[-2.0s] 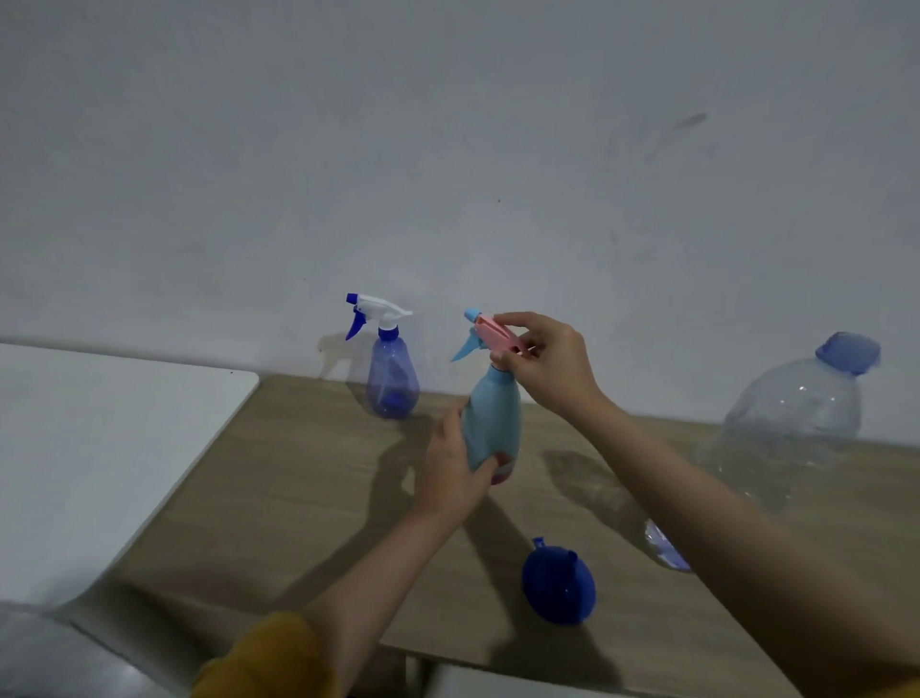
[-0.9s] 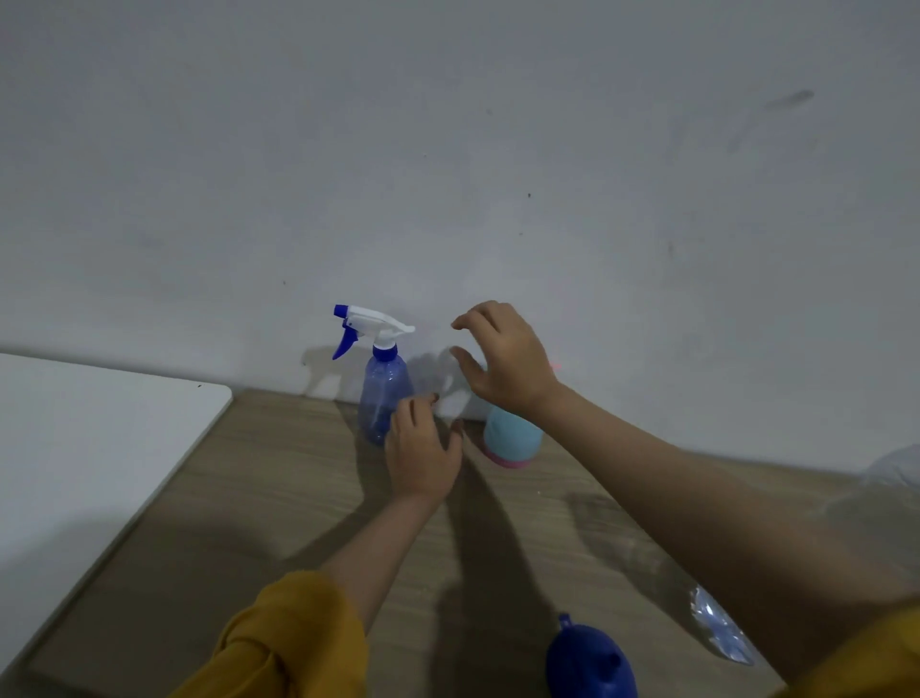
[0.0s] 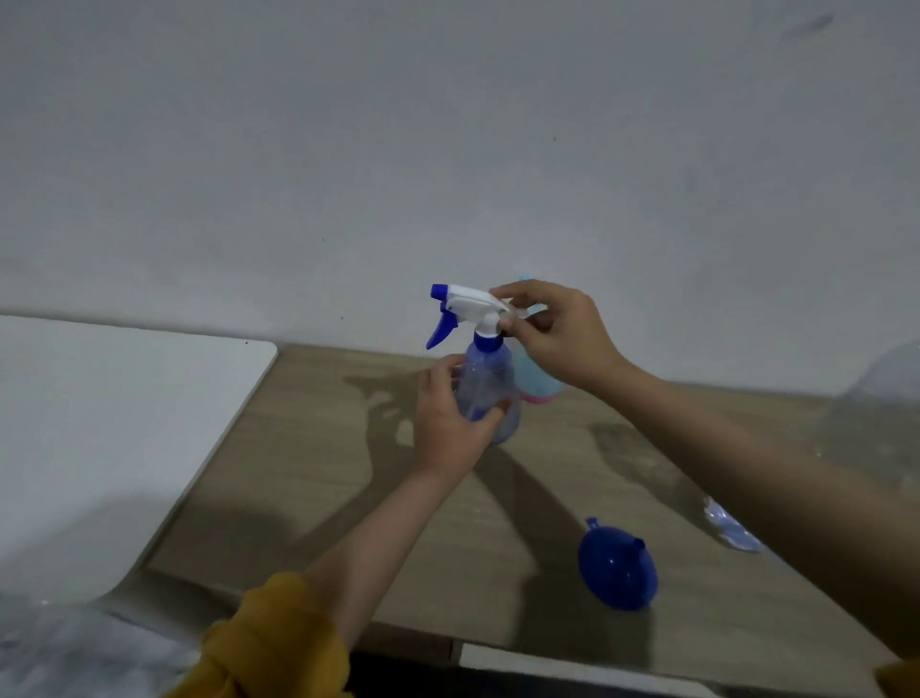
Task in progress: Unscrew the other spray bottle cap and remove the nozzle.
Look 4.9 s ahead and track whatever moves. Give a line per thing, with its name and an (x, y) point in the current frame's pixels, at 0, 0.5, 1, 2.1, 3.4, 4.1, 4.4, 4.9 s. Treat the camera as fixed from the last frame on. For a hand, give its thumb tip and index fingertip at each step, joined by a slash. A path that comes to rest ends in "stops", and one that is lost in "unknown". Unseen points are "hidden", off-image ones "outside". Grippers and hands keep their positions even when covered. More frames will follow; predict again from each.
translucent dark blue spray bottle body: (489, 393) (559, 492) (550, 491) (552, 494) (561, 499) stops
white and blue spray nozzle: (473, 308) (576, 425) (578, 427) (600, 453) (674, 446) (744, 411) (699, 507) (722, 552)
left hand: (507, 406)/(467, 365) (586, 514)/(545, 461) (569, 519)/(546, 463) (588, 511)/(547, 463) (571, 527)/(547, 471) (585, 516)/(537, 458) stops
right hand: (504, 318)/(495, 295) (593, 437)/(595, 408) (553, 448)/(574, 432) (572, 458)/(583, 424) (590, 427)/(601, 403) (666, 397)/(689, 389) (664, 490)/(674, 483) (629, 498)/(643, 486)

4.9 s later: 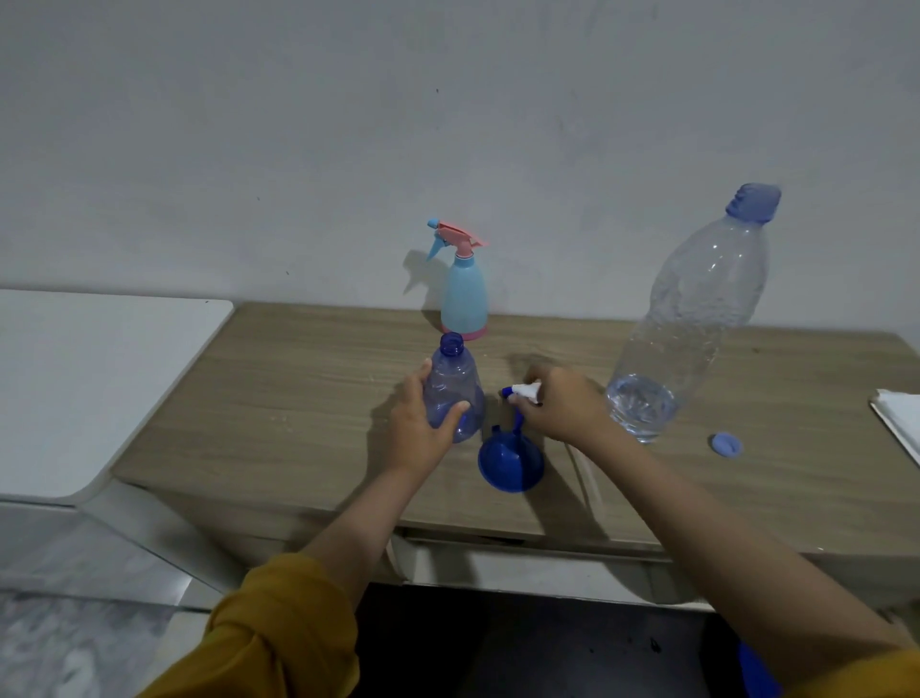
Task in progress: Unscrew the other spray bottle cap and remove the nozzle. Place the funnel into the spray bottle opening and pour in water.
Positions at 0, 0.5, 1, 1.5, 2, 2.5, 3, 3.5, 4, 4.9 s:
blue funnel: (510, 459) (504, 441) (497, 310) (459, 301) (452, 319) (453, 318) (453, 318) (456, 316) (462, 316) (465, 317)
large clear plastic water bottle: (693, 317) (693, 317) (693, 317) (693, 317) (693, 317) (693, 317) (680, 324) (633, 331) (626, 420) (671, 371)
left hand: (466, 404)/(427, 361) (463, 407)/(426, 364) (461, 408)/(430, 365) (466, 404)/(436, 369) (465, 402)/(433, 371) (485, 381)/(410, 337) (487, 334)/(420, 293) (486, 334)/(429, 293) (493, 336)/(437, 291) (496, 343)/(446, 295)
right hand: (513, 396)/(530, 388) (495, 461)/(502, 413) (493, 311)/(527, 280) (449, 327)/(492, 290) (442, 355)/(483, 295) (557, 352)/(612, 321) (649, 282)/(775, 209) (586, 293)/(639, 174) (529, 371)/(509, 263) (546, 360)/(489, 277)

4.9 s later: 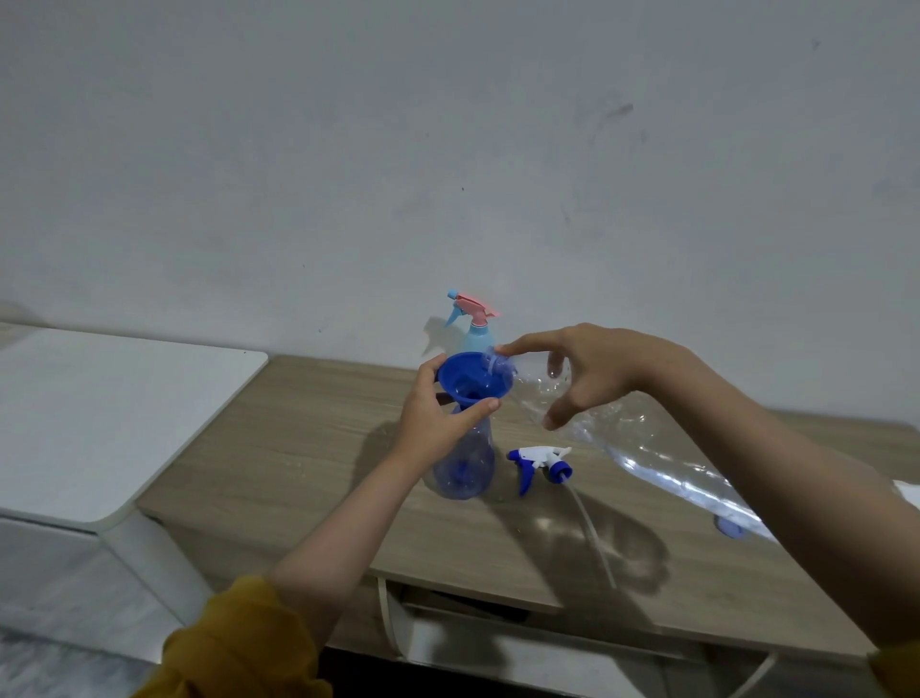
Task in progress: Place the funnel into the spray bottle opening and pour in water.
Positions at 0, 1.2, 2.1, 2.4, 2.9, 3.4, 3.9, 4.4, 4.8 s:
blue funnel: (473, 377) (470, 376) (467, 376) (465, 375) (464, 374) (457, 374) (467, 349) (538, 460) (507, 527)
large clear plastic water bottle: (661, 439) (664, 434) (625, 392) (633, 390) (638, 379) stops
left hand: (498, 401)/(457, 356) (493, 396)/(451, 352) (490, 400)/(446, 355) (487, 400)/(444, 357) (485, 400)/(434, 348) (476, 436)/(457, 409) stops
right hand: (542, 419)/(494, 343) (547, 420)/(496, 350) (597, 363)/(652, 287) (613, 360)/(685, 289) (505, 367)/(512, 323) (447, 406)/(440, 343) (449, 377)/(441, 321) (515, 482)/(561, 457) (480, 549)/(521, 540)

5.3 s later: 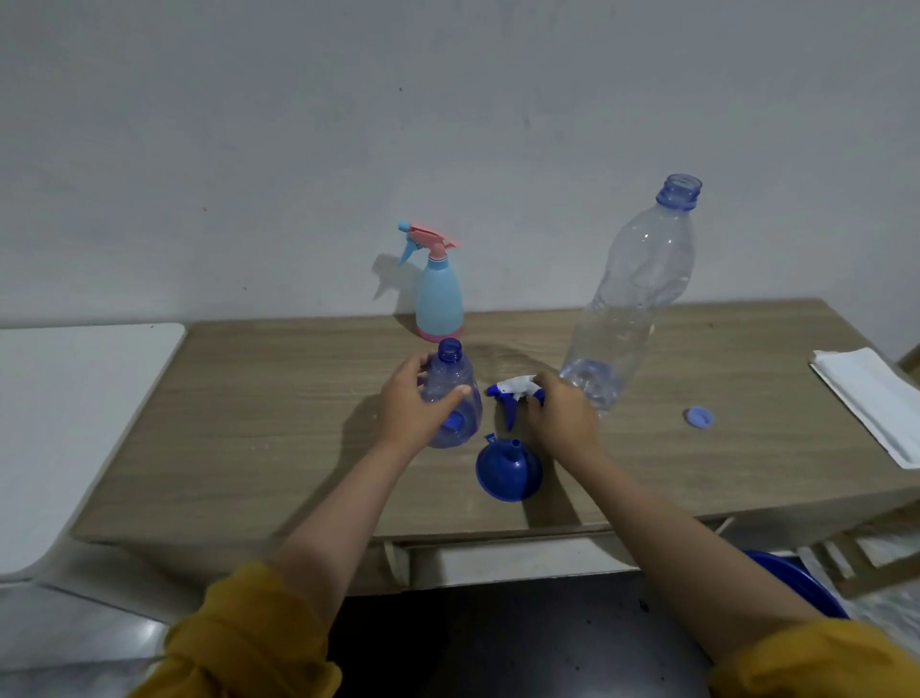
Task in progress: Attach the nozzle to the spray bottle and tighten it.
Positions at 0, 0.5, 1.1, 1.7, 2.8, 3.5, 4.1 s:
white and blue spray nozzle: (516, 390) (499, 384) (504, 278) (484, 141) (442, 315) (461, 314) (461, 317)
right hand: (535, 394)/(538, 390) (513, 382)/(525, 371) (517, 293)/(518, 253) (479, 182)/(518, 144) (433, 358)/(445, 331) (434, 357)/(457, 340) (437, 356)/(459, 343)

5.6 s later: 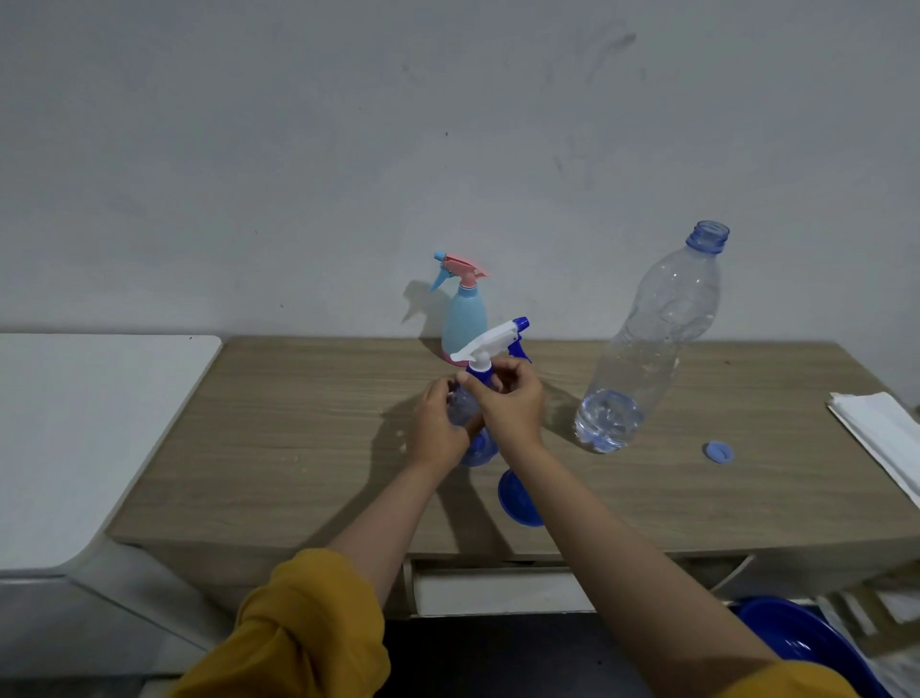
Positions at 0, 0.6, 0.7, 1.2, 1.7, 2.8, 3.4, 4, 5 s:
translucent dark blue spray bottle body: (471, 422) (468, 422) (468, 421) (466, 420) (470, 440) (458, 602) (415, 484) (362, 356) (364, 315)
white and blue spray nozzle: (490, 343) (488, 342) (487, 342) (487, 344) (473, 337) (405, 471) (417, 355) (360, 261) (348, 252)
left hand: (479, 412)/(467, 388) (472, 406)/(464, 387) (471, 404)/(463, 385) (468, 412)/(465, 387) (425, 467)/(395, 426) (326, 519)/(262, 485) (397, 470)/(353, 418) (393, 385)/(359, 355) (385, 335)/(354, 320)
right hand: (462, 376)/(487, 364) (461, 374)/(473, 362) (463, 374)/(474, 363) (464, 375)/(520, 359) (452, 364)/(468, 332) (391, 492)/(407, 490) (394, 361)/(427, 332) (390, 274)/(390, 264) (375, 280)/(374, 257)

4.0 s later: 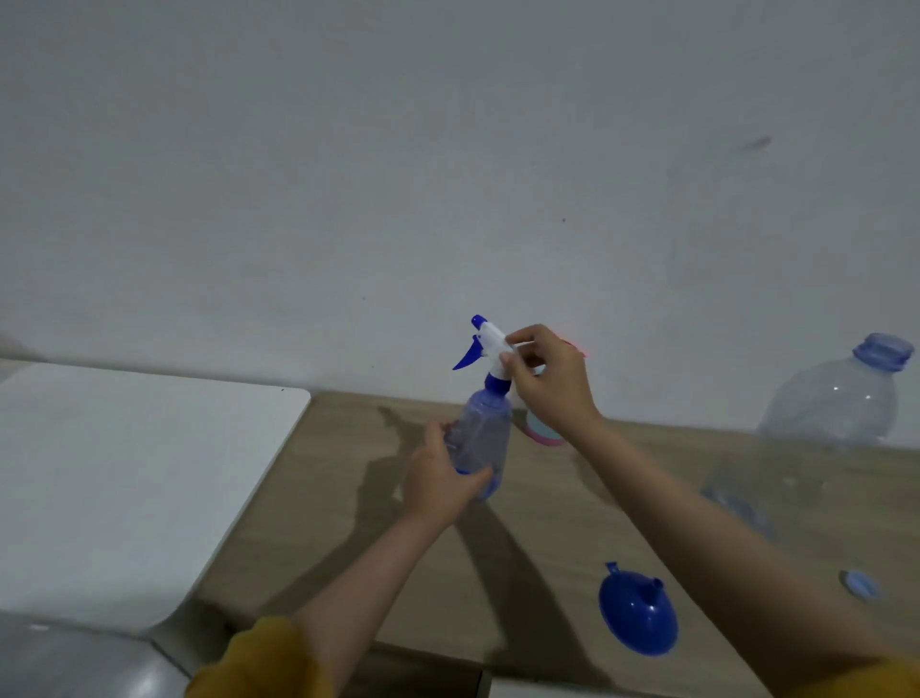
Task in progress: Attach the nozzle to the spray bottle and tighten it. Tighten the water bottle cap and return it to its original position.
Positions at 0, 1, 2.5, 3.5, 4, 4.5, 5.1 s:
translucent dark blue spray bottle body: (479, 440) (459, 386) (513, 405) stops
white and blue spray nozzle: (492, 347) (453, 324) (506, 338) stops
small blue bottle cap: (860, 583) (860, 583) (868, 480) (889, 336) (884, 339) (858, 338) (855, 337)
left hand: (496, 468)/(462, 432) (475, 406)/(444, 387) (842, 445)/(813, 377) (832, 441)/(798, 372) stops
right hand: (508, 355)/(508, 346) (477, 353)/(477, 330) (858, 486)/(857, 473) (886, 357)/(855, 334) (889, 350)/(841, 333) (843, 351)/(855, 338) (858, 340)/(835, 328)

